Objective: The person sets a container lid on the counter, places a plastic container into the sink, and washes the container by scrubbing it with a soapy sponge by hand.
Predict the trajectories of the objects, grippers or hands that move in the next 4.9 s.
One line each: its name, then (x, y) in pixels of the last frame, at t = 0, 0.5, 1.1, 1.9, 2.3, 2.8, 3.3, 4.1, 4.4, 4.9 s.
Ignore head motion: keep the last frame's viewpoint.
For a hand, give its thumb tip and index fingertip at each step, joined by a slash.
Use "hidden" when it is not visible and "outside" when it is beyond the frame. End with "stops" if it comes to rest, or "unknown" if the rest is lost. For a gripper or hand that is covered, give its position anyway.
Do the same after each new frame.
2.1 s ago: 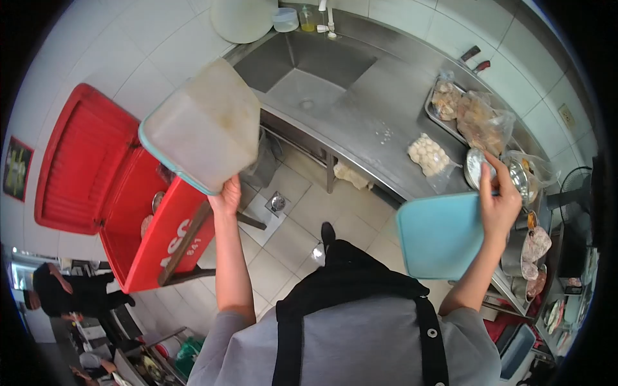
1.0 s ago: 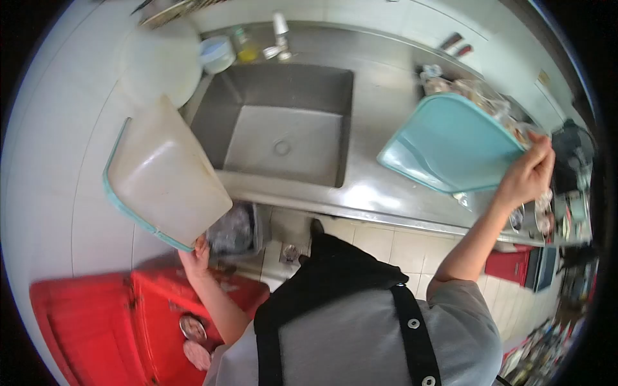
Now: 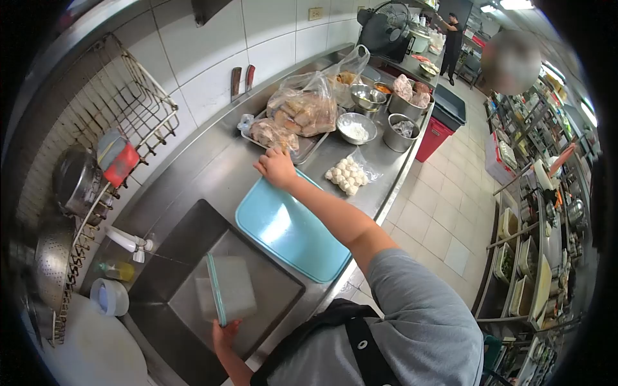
translucent plastic container with teal rim: (227, 288) (212, 287) (188, 296) (188, 273) (190, 278) (184, 293) (201, 288) (187, 256) (200, 258) (203, 280)
blue sponge: (103, 297) (103, 297) (103, 297) (103, 297) (103, 297) (102, 306) (178, 270) (190, 270) (189, 256) (220, 230)
left hand: (214, 318)/(229, 317) (213, 308)/(231, 310) (185, 304)/(190, 304) (176, 279)/(184, 278) (175, 279)/(178, 283) (173, 291)/(176, 295) (187, 294)/(193, 298) (177, 271)/(181, 272) (189, 276)/(194, 269) (186, 317)/(178, 320)
right hand: (256, 167)/(262, 164) (201, 308)/(185, 281) (135, 265)/(131, 258) (166, 263)/(163, 263) (140, 289)/(141, 290) (101, 302)/(95, 300) (179, 279)/(172, 265) (194, 280)/(187, 265) (187, 271)/(184, 253) (218, 243)/(218, 230)

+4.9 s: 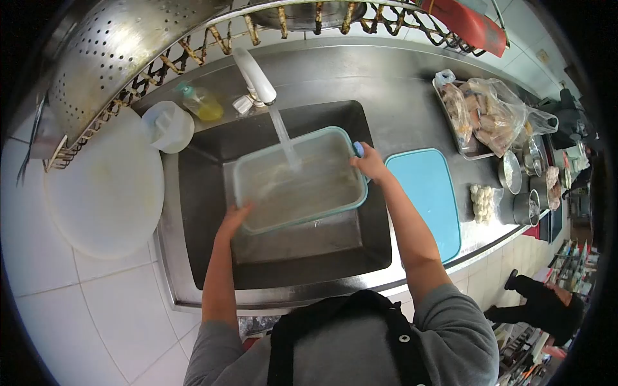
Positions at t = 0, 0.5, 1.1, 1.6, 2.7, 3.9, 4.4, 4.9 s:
translucent plastic container with teal rim: (299, 180) (263, 175) (329, 150) (290, 178) (315, 171) (295, 177) (274, 179) (296, 200)
blue sponge: (358, 149) (330, 163) (364, 104) (363, 164) (328, 153) (272, 165) (303, 177) (342, 208)
left hand: (247, 203)/(232, 196) (207, 184)/(198, 167) (280, 174)/(259, 162) (235, 95)/(237, 97) (289, 156)/(277, 168) (248, 192)/(263, 195) (239, 206)/(255, 198) (258, 206)/(263, 206)
right hand: (349, 159)/(355, 146) (316, 171)/(327, 163) (368, 118)/(365, 97) (352, 172)/(354, 159) (324, 159)/(334, 146) (276, 169)/(274, 151) (300, 180)/(307, 167) (337, 181)/(337, 185)

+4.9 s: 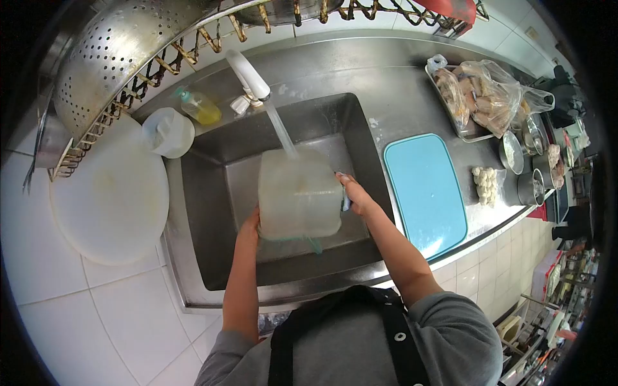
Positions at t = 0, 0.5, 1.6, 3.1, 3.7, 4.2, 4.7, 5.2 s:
translucent plastic container with teal rim: (299, 195) (287, 155) (293, 164) (297, 191) stops
blue sponge: (345, 199) (295, 157) (292, 184) (300, 162) (295, 215) (297, 166) (312, 185) (318, 213)
left hand: (262, 203)/(267, 203) (250, 161)/(257, 159) (282, 176)/(282, 180) (279, 188)/(270, 184) (278, 188)/(273, 184) (279, 190)/(272, 185) stops
right hand: (337, 172)/(339, 177) (290, 173)/(293, 150) (291, 195)/(293, 173) (307, 169)/(300, 161) (304, 215)/(292, 203) (304, 174)/(295, 159) (322, 187)/(310, 177) (325, 213)/(317, 198)

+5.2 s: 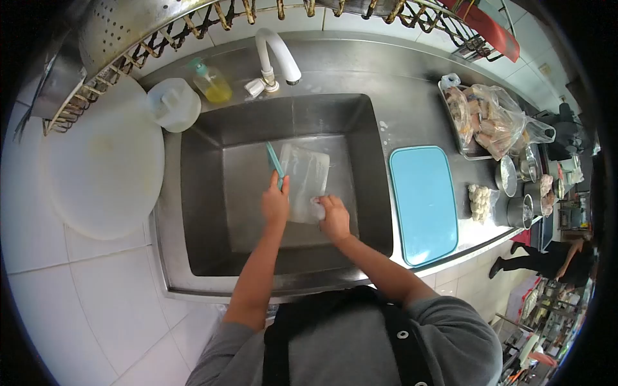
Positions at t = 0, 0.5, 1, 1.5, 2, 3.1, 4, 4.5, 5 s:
blue sponge: (319, 207) (320, 198) (311, 161) (317, 162) (297, 199) (310, 208) (303, 154) (295, 196) (294, 207)
left hand: (288, 178)/(277, 173) (287, 177)/(276, 171) (284, 177)/(276, 171) (283, 176)/(276, 171) (282, 177)/(277, 172) (290, 180)/(278, 174) (275, 176)/(279, 175) stops
right hand: (326, 208)/(320, 192) (328, 201)/(321, 188) (321, 167)/(314, 154) (317, 179)/(311, 170) (309, 199)/(297, 191) (318, 214)/(310, 199) (311, 162)/(306, 152) (307, 190)/(298, 180) (303, 207)/(294, 200)

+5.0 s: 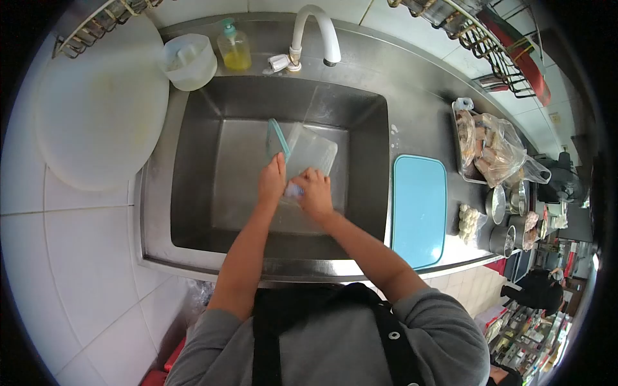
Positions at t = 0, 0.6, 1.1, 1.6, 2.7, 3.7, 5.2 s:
translucent plastic container with teal rim: (305, 158) (306, 178) (305, 191) stops
blue sponge: (294, 190) (323, 136) (324, 139) (296, 165) (316, 148) (319, 155) (323, 160)
left hand: (281, 156)/(281, 162) (295, 177)/(281, 171) (301, 176)/(305, 159) (296, 176)/(282, 177) (300, 174)/(282, 177) (304, 176)/(286, 175) (309, 179)/(289, 177)
right hand: (302, 192)/(295, 183) (326, 141)/(319, 129) (331, 142)/(324, 130) (301, 168)/(298, 157) (316, 150)/(309, 144) (319, 158)/(311, 151) (322, 164)/(316, 158)

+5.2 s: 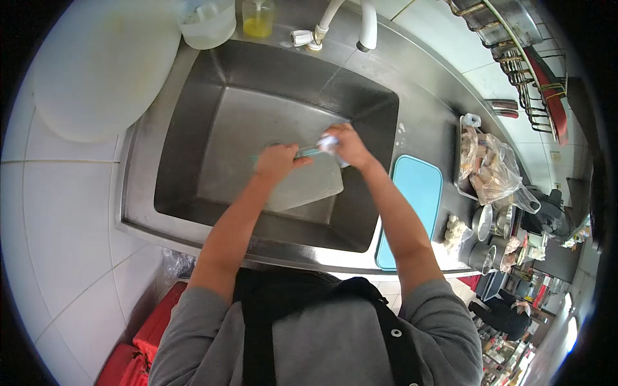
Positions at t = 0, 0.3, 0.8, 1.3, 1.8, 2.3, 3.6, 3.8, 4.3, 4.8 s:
blue sponge: (328, 144) (326, 146) (311, 149) (327, 147) (333, 142) (315, 156) (327, 142) (315, 155) (308, 163) (321, 156)
left hand: (311, 161)/(290, 155) (313, 165)/(291, 158) (314, 161)/(294, 156) (311, 162)/(291, 157) (310, 163)/(293, 161) (306, 169)/(299, 154) (305, 170)/(296, 158) (304, 170)/(294, 159) (305, 170)/(295, 163) (305, 172)/(297, 166)
right hand: (326, 148)/(321, 141) (326, 147)/(320, 137) (319, 149)/(315, 142) (329, 148)/(324, 140) (333, 143)/(334, 133) (317, 157)/(321, 150) (328, 148)/(328, 136) (317, 160)/(317, 147) (309, 166)/(308, 155) (323, 160)/(325, 149)

